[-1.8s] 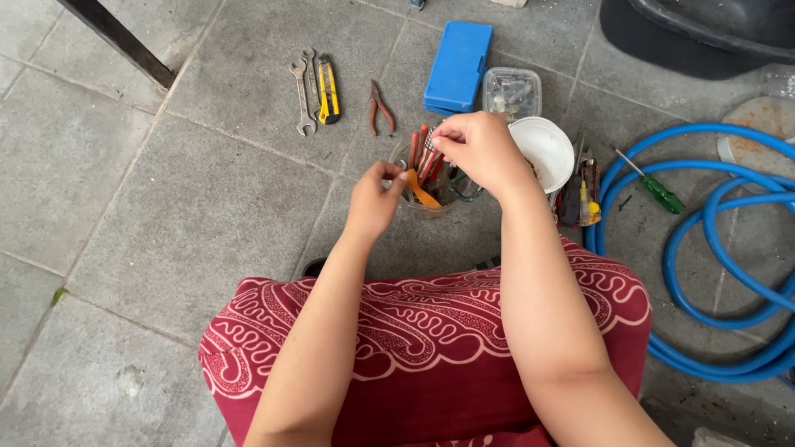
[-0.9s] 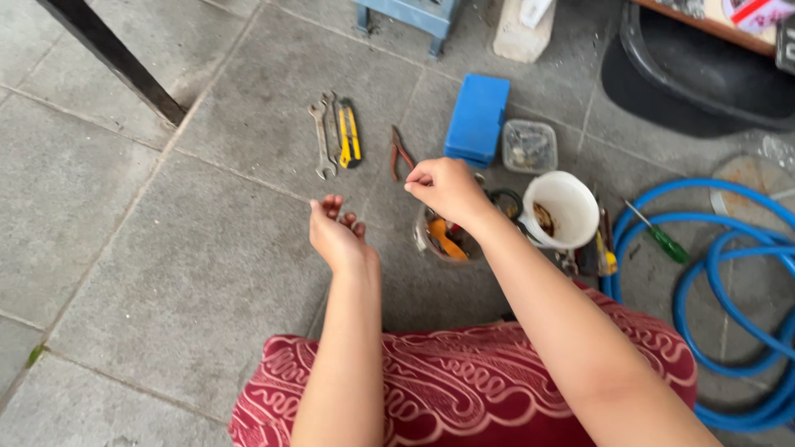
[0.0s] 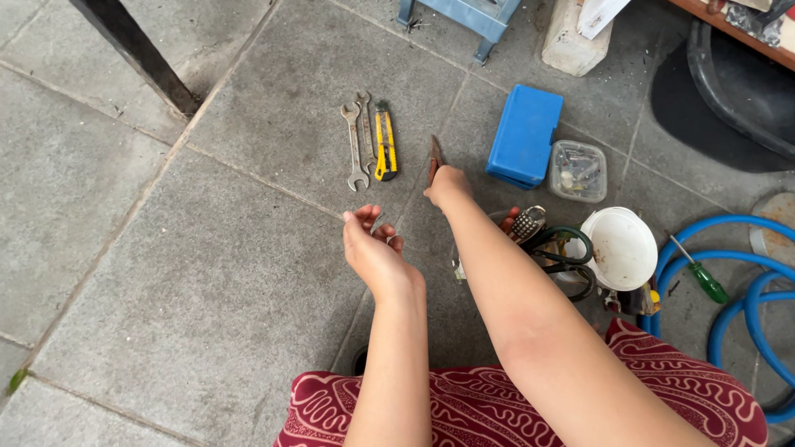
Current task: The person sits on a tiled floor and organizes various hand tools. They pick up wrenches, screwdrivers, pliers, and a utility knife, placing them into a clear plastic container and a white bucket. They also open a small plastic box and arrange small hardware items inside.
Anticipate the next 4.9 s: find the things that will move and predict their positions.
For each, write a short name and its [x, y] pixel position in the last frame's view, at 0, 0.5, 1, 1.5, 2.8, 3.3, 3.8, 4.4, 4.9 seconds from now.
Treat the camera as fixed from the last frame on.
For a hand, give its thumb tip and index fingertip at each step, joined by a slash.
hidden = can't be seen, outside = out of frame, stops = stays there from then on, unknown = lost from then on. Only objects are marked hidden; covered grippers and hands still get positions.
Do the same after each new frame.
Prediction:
red-handled pliers: [436, 159] [428, 178] [520, 234] [526, 234] hidden hidden hidden hidden hidden
dark green-handled scissors: [558, 257] [558, 257] [558, 257] [558, 257] [558, 257] [558, 257] [553, 253] [523, 296] [533, 299]
left hand: [345, 216]/[369, 211] [401, 200]/[405, 210] [504, 237]/[503, 236] [503, 239]/[505, 243] [445, 214]/[454, 221] [443, 217]/[454, 223] [446, 218]/[453, 225] [445, 220]/[452, 227] [405, 219]/[414, 219]
right hand: [427, 193]/[441, 189] [449, 185]/[451, 192] [531, 215]/[513, 248] [542, 222]/[519, 246] [545, 272]/[532, 259] [512, 288]/[484, 270] [557, 244]/[561, 234] [534, 322]/[521, 306] [531, 273]/[523, 251]

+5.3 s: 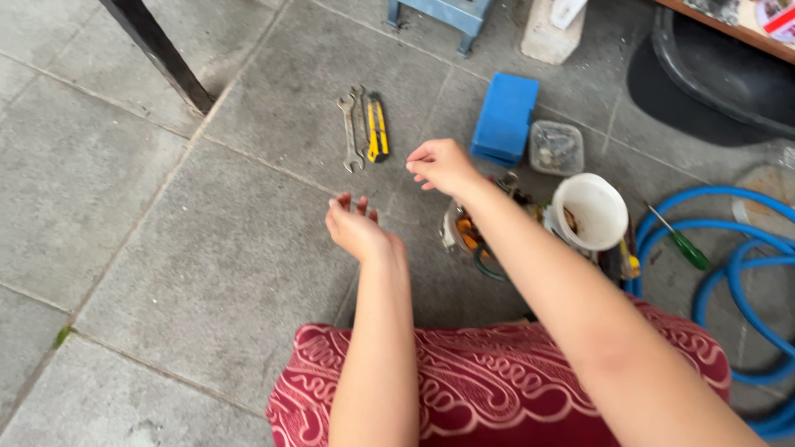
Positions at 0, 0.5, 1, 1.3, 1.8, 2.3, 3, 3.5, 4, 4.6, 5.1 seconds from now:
yellow utility knife: [376, 128] [376, 130] [371, 128] [432, 116] [511, 180] [561, 207] [522, 216] [496, 220] [509, 218] stops
dark green-handled scissors: [488, 258] [488, 258] [488, 258] [488, 258] [488, 258] [499, 235] [475, 213] stops
left hand: [331, 203]/[344, 198] [324, 195]/[338, 188] [323, 192]/[338, 184] [341, 186]/[355, 185] [511, 216]/[504, 211] [501, 243]/[496, 229] [477, 212]/[461, 208] [480, 213]/[463, 215] [468, 211]/[450, 195] [307, 204]/[314, 201] [306, 193]/[316, 186]
right hand: [411, 165]/[410, 162] [377, 153]/[398, 149] [368, 144]/[371, 150] [458, 150]/[453, 153] [550, 204]/[536, 201] [580, 201]/[588, 188] [539, 216]/[543, 192] [504, 218]/[504, 206] [533, 203]/[538, 181] [376, 168]/[374, 164] [362, 149]/[374, 149]

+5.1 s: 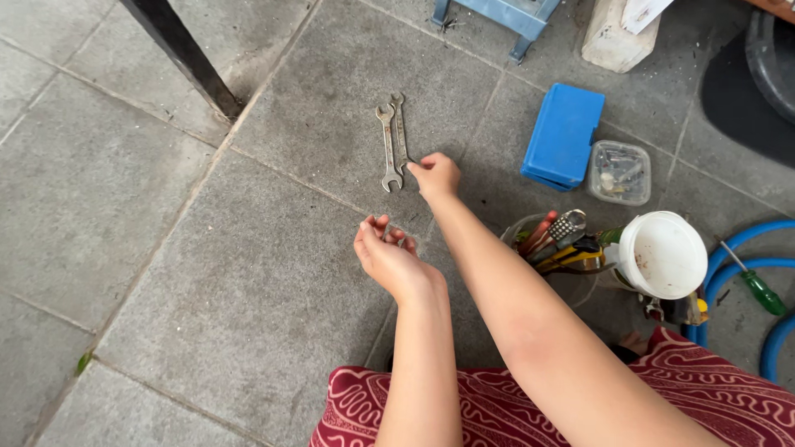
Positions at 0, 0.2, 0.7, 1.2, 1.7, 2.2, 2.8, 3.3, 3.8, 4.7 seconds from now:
slim steel open-end wrench: [401, 132] [399, 128] [403, 135] [416, 158] [552, 235] [539, 246] [622, 274] [578, 268] [580, 273] hidden
left hand: [362, 226]/[372, 218] [361, 224]/[373, 216] [363, 221]/[378, 214] [391, 209]/[402, 210] [538, 241]/[541, 222] [522, 244]/[524, 232] [523, 246]/[515, 236] [528, 247]/[522, 238] [525, 247]/[520, 239] [518, 243]/[513, 236]
right hand: [410, 165]/[422, 164] [399, 162]/[417, 159] [397, 170]/[413, 171] [413, 155]/[420, 171] [601, 245]/[590, 248] [611, 224]/[589, 220] [636, 236]/[628, 229] [572, 242]/[566, 237] [577, 251]/[573, 238] [534, 294]/[530, 286]

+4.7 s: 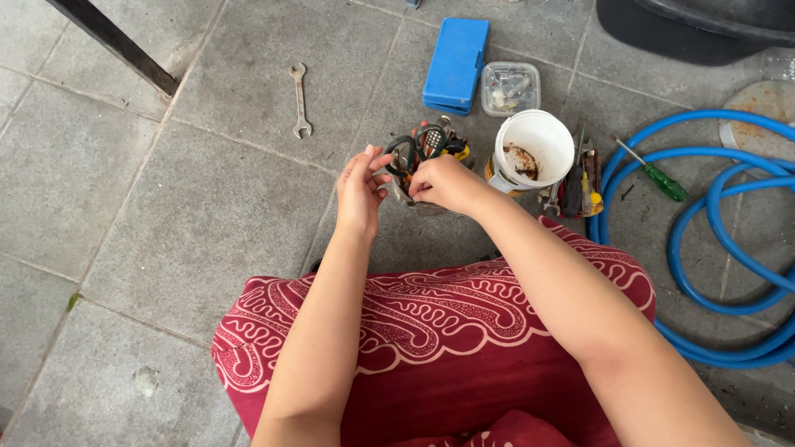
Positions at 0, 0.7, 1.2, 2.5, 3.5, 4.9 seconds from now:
tarnished open-end wrench: [301, 101] [301, 101] [301, 101] [294, 114] [446, 143] [437, 182]
left hand: [368, 148]/[380, 148] [241, 169]/[252, 170] [200, 174]/[209, 169] [209, 168]/[220, 161] [312, 143]/[326, 150] [387, 183]/[386, 188]
right hand: [415, 201]/[412, 195] [349, 190]/[350, 188] [320, 159]/[328, 157] [296, 149]/[311, 144] [458, 117]/[472, 121] [476, 162]/[481, 143]

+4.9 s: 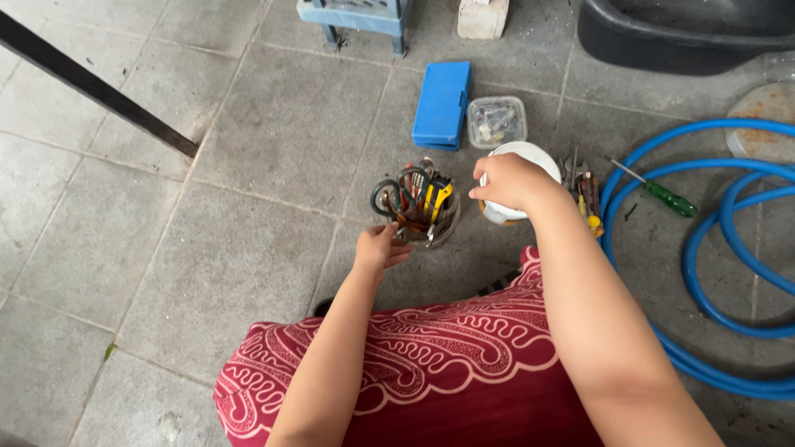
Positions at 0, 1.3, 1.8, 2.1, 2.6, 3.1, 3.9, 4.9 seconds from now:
round clear plastic container: [422, 214] [377, 111] [370, 94] stops
small white bucket: [520, 181] [523, 184] [507, 177] [475, 179] [408, 169] stops
large shiny open-end wrench: hidden hidden hidden hidden [549, 197] [551, 180] [474, 145] [330, 224]
left hand: [396, 223]/[397, 227] [368, 133]/[372, 138] [484, 182]/[456, 176] [441, 183]/[433, 184] [393, 178]/[376, 190] [460, 216]/[463, 220] [451, 204]/[456, 192] [344, 241]/[345, 237]
right hand: [474, 198]/[479, 179] [544, 145]/[542, 135] [547, 160]/[549, 162] [514, 163]/[512, 164] [570, 177]/[572, 178] [536, 207]/[545, 207] [482, 165]/[484, 168] [396, 213]/[395, 212]

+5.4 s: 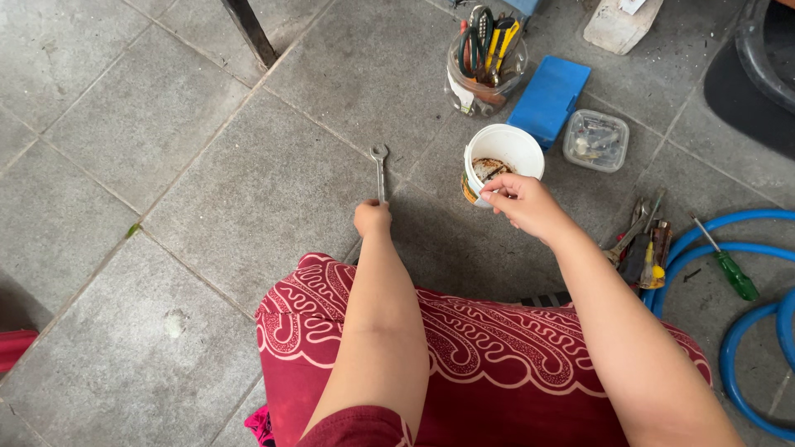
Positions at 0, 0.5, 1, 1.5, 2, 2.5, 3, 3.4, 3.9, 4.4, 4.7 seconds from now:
green-handled screwdriver: [728, 262] [728, 262] [728, 262] [712, 237] [707, 240] [700, 219] [628, 171] [524, 162] [366, 138] [354, 167] [358, 173]
left hand: [383, 204]/[378, 203] [370, 177]/[366, 179] [551, 207]/[550, 199] [557, 241]/[555, 234] [559, 246]/[556, 240] [561, 241]/[560, 235] [563, 213]/[558, 204] [530, 179]/[518, 168] [375, 149]/[363, 140] [361, 185]/[350, 178] [364, 192]/[351, 182]
right hand: [484, 196]/[479, 195] [523, 183]/[518, 183] [723, 251]/[716, 249] [699, 264]/[725, 255] [714, 270]/[731, 261] [685, 244]/[675, 244] [622, 211]/[604, 210] [537, 201]/[526, 204] [465, 192]/[457, 187] stops

